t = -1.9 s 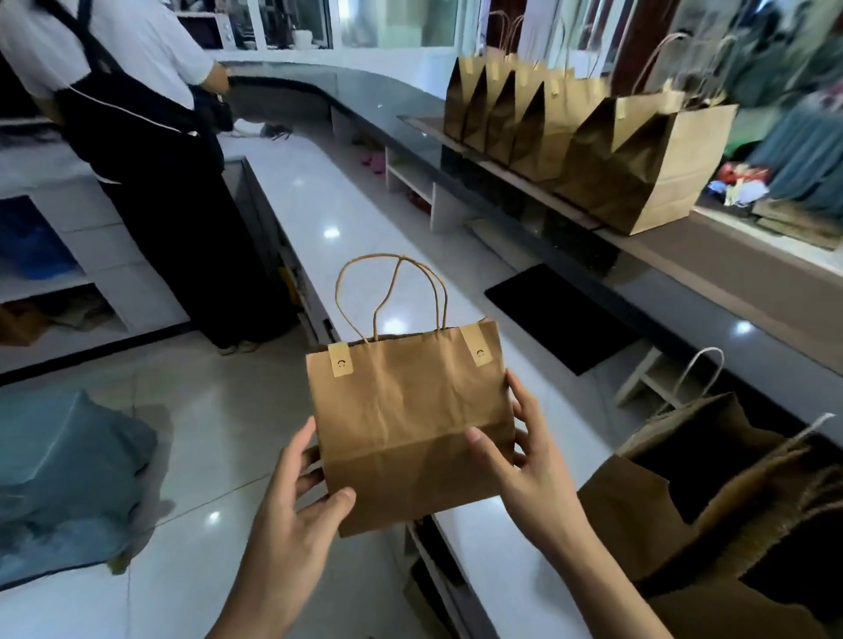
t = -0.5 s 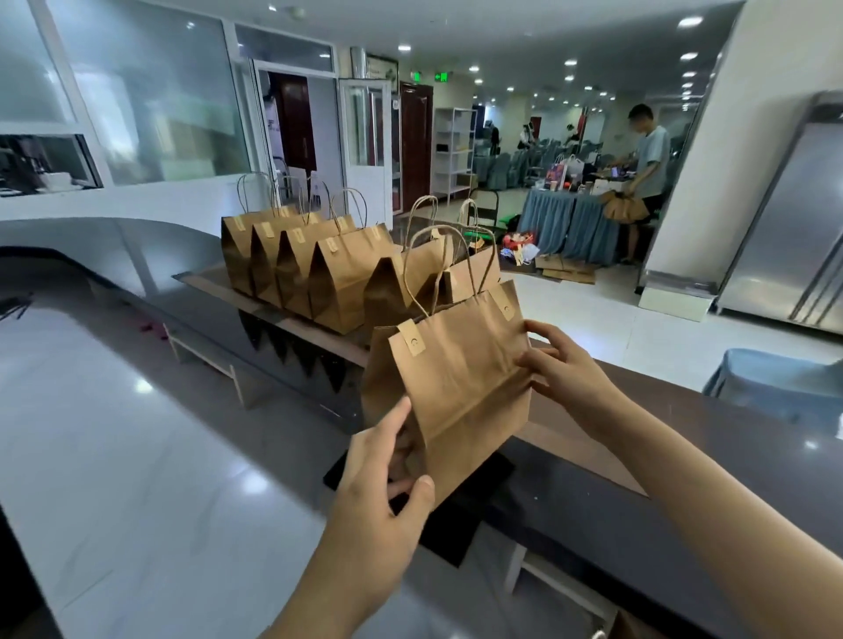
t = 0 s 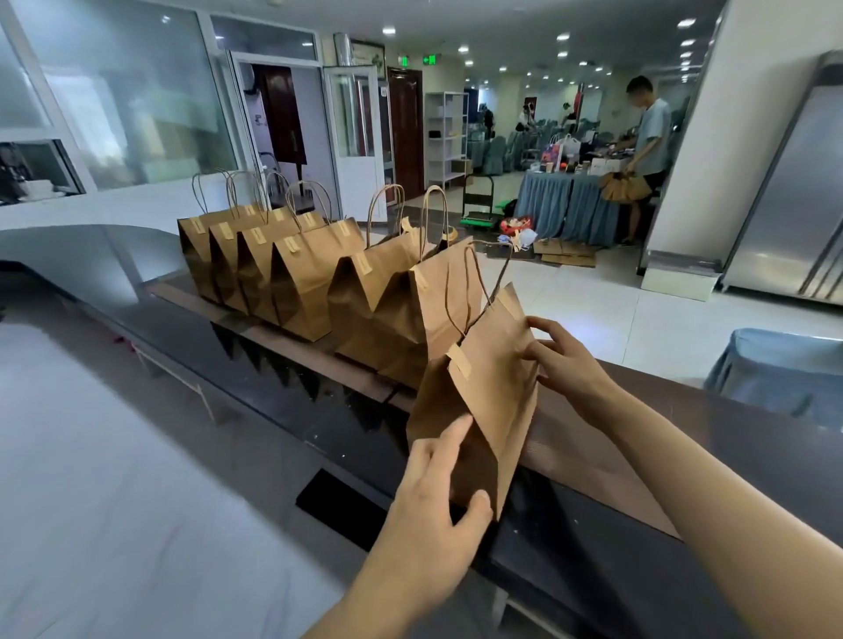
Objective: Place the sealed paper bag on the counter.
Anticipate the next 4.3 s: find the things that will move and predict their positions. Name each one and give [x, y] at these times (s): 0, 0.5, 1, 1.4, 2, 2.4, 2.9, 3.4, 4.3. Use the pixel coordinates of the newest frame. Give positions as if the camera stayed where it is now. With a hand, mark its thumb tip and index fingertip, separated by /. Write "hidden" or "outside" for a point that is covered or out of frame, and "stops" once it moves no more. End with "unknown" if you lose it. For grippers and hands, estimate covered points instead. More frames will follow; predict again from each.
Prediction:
sealed brown paper bag: [477, 395] [486, 358] [489, 336] [479, 339] stops
left hand: [487, 484]/[475, 408] [510, 431]/[491, 364] [502, 398]/[486, 342] [485, 388]/[474, 335] [419, 254]/[392, 224] [437, 249]/[416, 227] [445, 251]/[434, 234] [438, 262]/[448, 246] [437, 258]/[450, 244]
right hand: [519, 347]/[521, 322] [517, 333]/[534, 310] [519, 337]/[530, 317] [532, 332]/[543, 310] [545, 190]/[546, 177] [482, 162]/[484, 168] [464, 216]/[467, 235] [454, 229]/[456, 249] [456, 252]/[467, 257]

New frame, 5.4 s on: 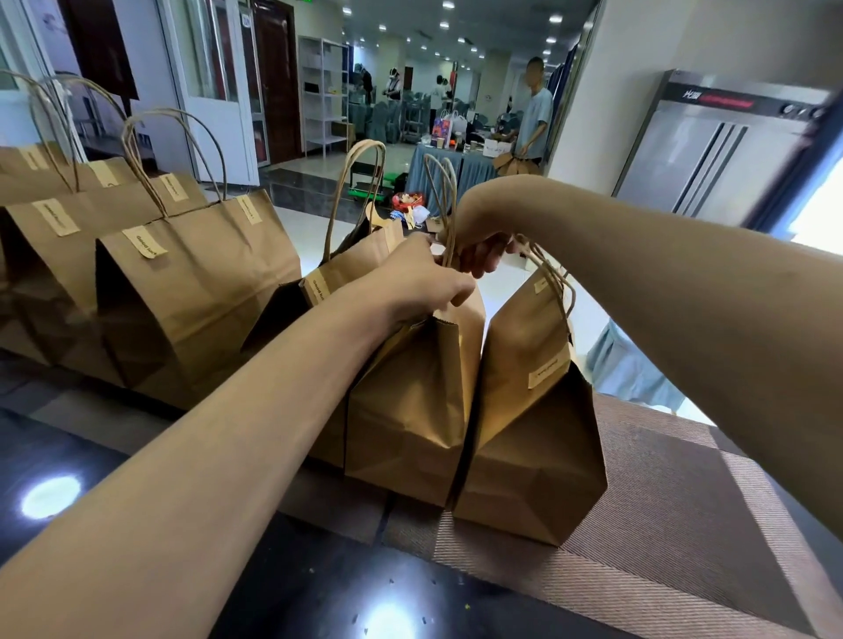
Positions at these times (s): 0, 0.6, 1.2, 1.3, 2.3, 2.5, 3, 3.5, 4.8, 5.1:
left hand: [460, 294]/[440, 251] [473, 286]/[449, 236] [292, 178]/[328, 184] [304, 196]/[340, 198] [364, 212]/[365, 221] [355, 211]/[357, 220] [372, 223]/[368, 226] [383, 218]/[363, 235] [413, 82]/[406, 121] [523, 122]/[506, 131]
right hand: [445, 249]/[462, 274] [455, 256]/[472, 265] [453, 218]/[469, 230] [443, 208]/[448, 214] [402, 218]/[384, 224] [397, 221]/[380, 223] [390, 225]/[388, 229] [388, 231]/[390, 236] [498, 155]/[510, 186] [572, 166]/[564, 200]

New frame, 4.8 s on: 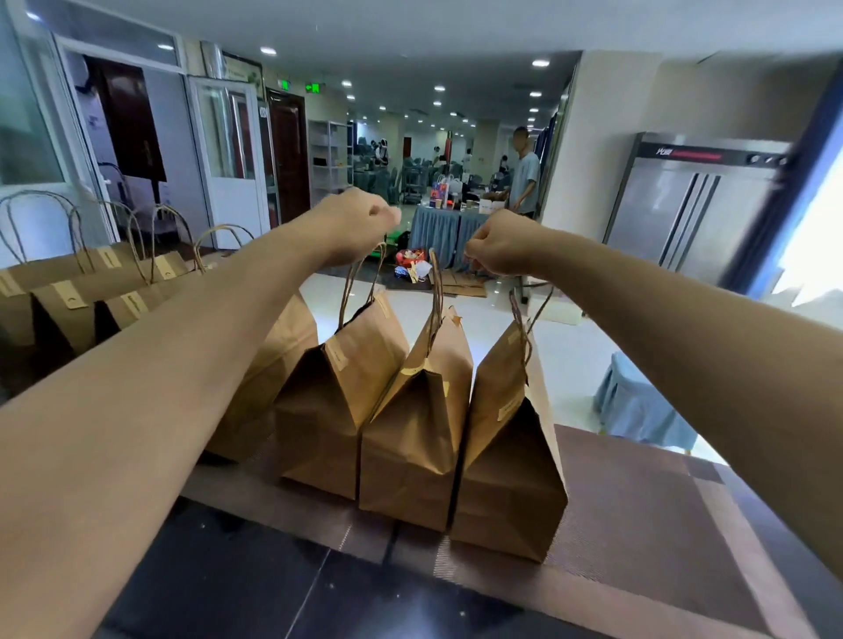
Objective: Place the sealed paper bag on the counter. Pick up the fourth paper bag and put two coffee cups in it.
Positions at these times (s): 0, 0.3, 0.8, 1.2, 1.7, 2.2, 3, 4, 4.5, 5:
left hand: [398, 209]/[395, 228] [467, 241]/[461, 241] [580, 365]/[553, 328] outside/[707, 560] outside outside outside unknown
right hand: [464, 246]/[476, 267] [509, 260]/[510, 279] [599, 390]/[581, 363] outside/[747, 567] outside unknown

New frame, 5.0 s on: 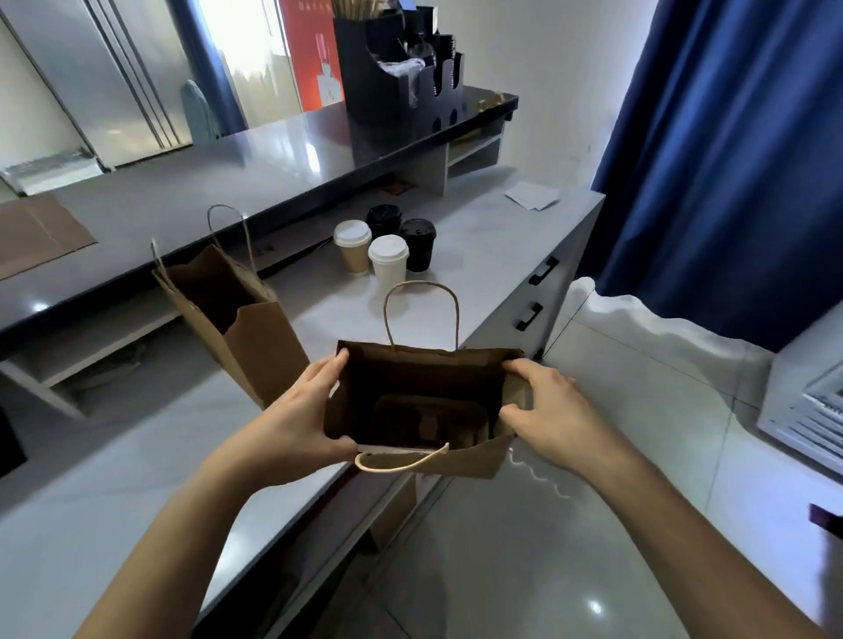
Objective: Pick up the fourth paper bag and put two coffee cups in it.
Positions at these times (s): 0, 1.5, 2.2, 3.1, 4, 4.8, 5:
open brown paper bag with cup tray: [424, 408] [507, 295] [467, 270] [435, 272] [435, 266] stops
black lidded coffee cup: [418, 244] [418, 244] [418, 244] [418, 244] [418, 244] [421, 218] [426, 185]
left hand: [362, 440]/[349, 340] [482, 279]/[460, 228] [467, 247]/[425, 214] [425, 236]/[408, 231] [463, 238]/[408, 228] [465, 239]/[402, 228] [463, 236]/[400, 230]
right hand: [509, 401]/[502, 349] [571, 245]/[561, 223] [522, 213]/[500, 198] [474, 207]/[449, 200] [441, 188]/[433, 182] [436, 223]/[412, 203] [441, 189]/[418, 163]

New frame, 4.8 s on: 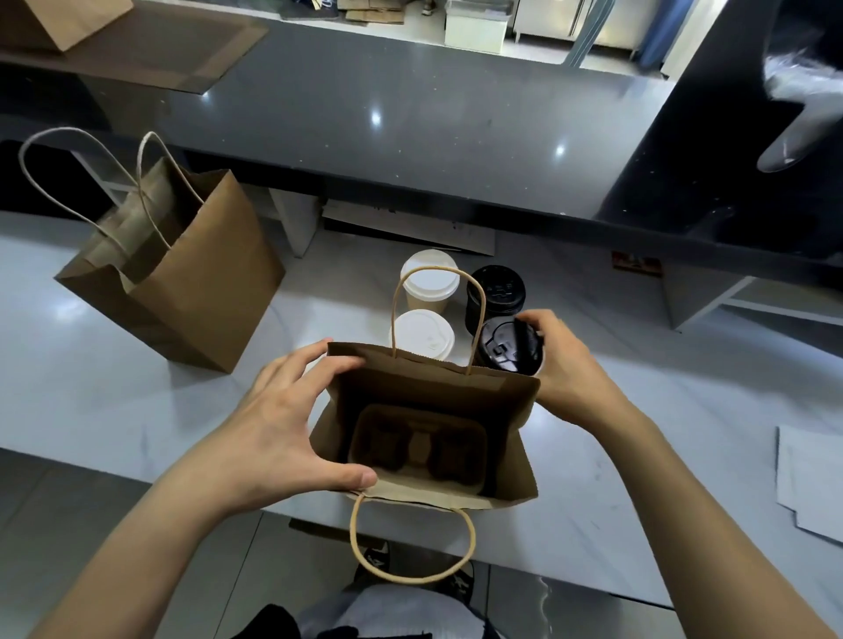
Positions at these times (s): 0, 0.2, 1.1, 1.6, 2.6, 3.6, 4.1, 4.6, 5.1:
open brown paper bag with cup tray: [425, 424] [426, 423] [400, 419] [425, 413] [429, 414] stops
black lidded coffee cup: [508, 347] [536, 321] [455, 388] [391, 419] hidden [378, 425] stops
black lidded coffee cup: [494, 294] [494, 294] [494, 294] [494, 294] [494, 294] [494, 294] [494, 294] [486, 299] [529, 314]
left hand: [374, 486]/[365, 353] [372, 481]/[363, 352] [381, 477]/[371, 344] [375, 482]/[370, 348] [376, 474]/[367, 340] [382, 473]/[368, 337] [387, 471]/[370, 333] [389, 473]/[368, 327] [391, 471]/[370, 325]
right hand: [492, 381]/[515, 317] [526, 357]/[557, 280] [457, 463]/[442, 303] [395, 462]/[372, 370] [375, 435]/[349, 365] [497, 347]/[485, 335] [499, 314]/[516, 281] [474, 311]/[505, 266] [522, 320]/[563, 271]

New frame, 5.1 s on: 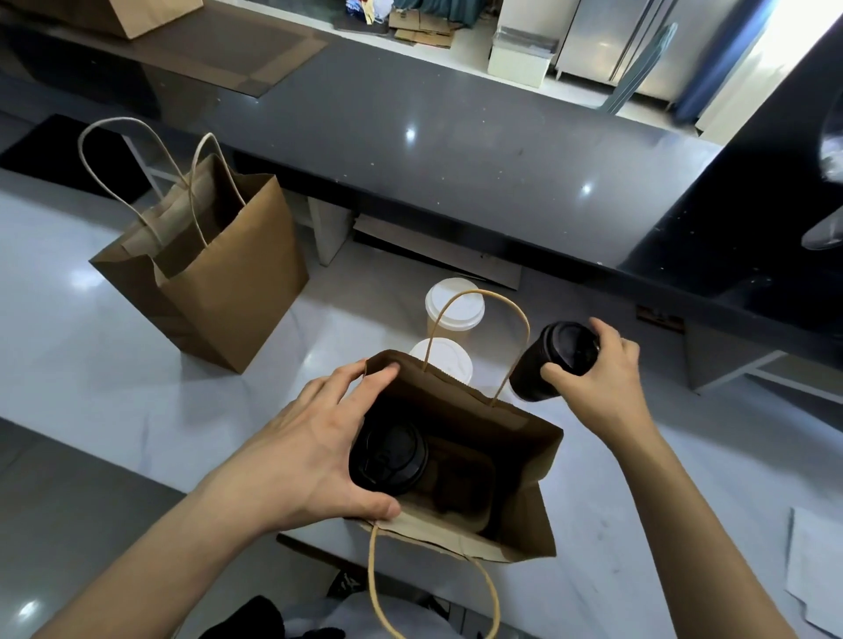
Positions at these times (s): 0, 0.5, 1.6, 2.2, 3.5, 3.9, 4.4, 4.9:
open brown paper bag with cup tray: [453, 456] [453, 457] [448, 459] [446, 464] [461, 479] [550, 551] outside outside
black lidded coffee cup: [391, 455] [391, 455] [391, 455] [391, 455] [391, 455] [484, 529] outside outside
black lidded coffee cup: [555, 360] [644, 414] [459, 477] [456, 477] [482, 503] [565, 572] outside outside
left hand: [401, 512]/[398, 354] [403, 511]/[400, 354] [397, 523]/[398, 364] [395, 524]/[401, 367] [400, 523]/[422, 379] [483, 603]/[508, 434] outside/[733, 588] outside
right hand: [548, 366]/[594, 321] [734, 448]/[729, 349] [460, 502]/[463, 425] [458, 497]/[462, 417] [554, 533]/[561, 481] [661, 611]/[682, 535] outside outside

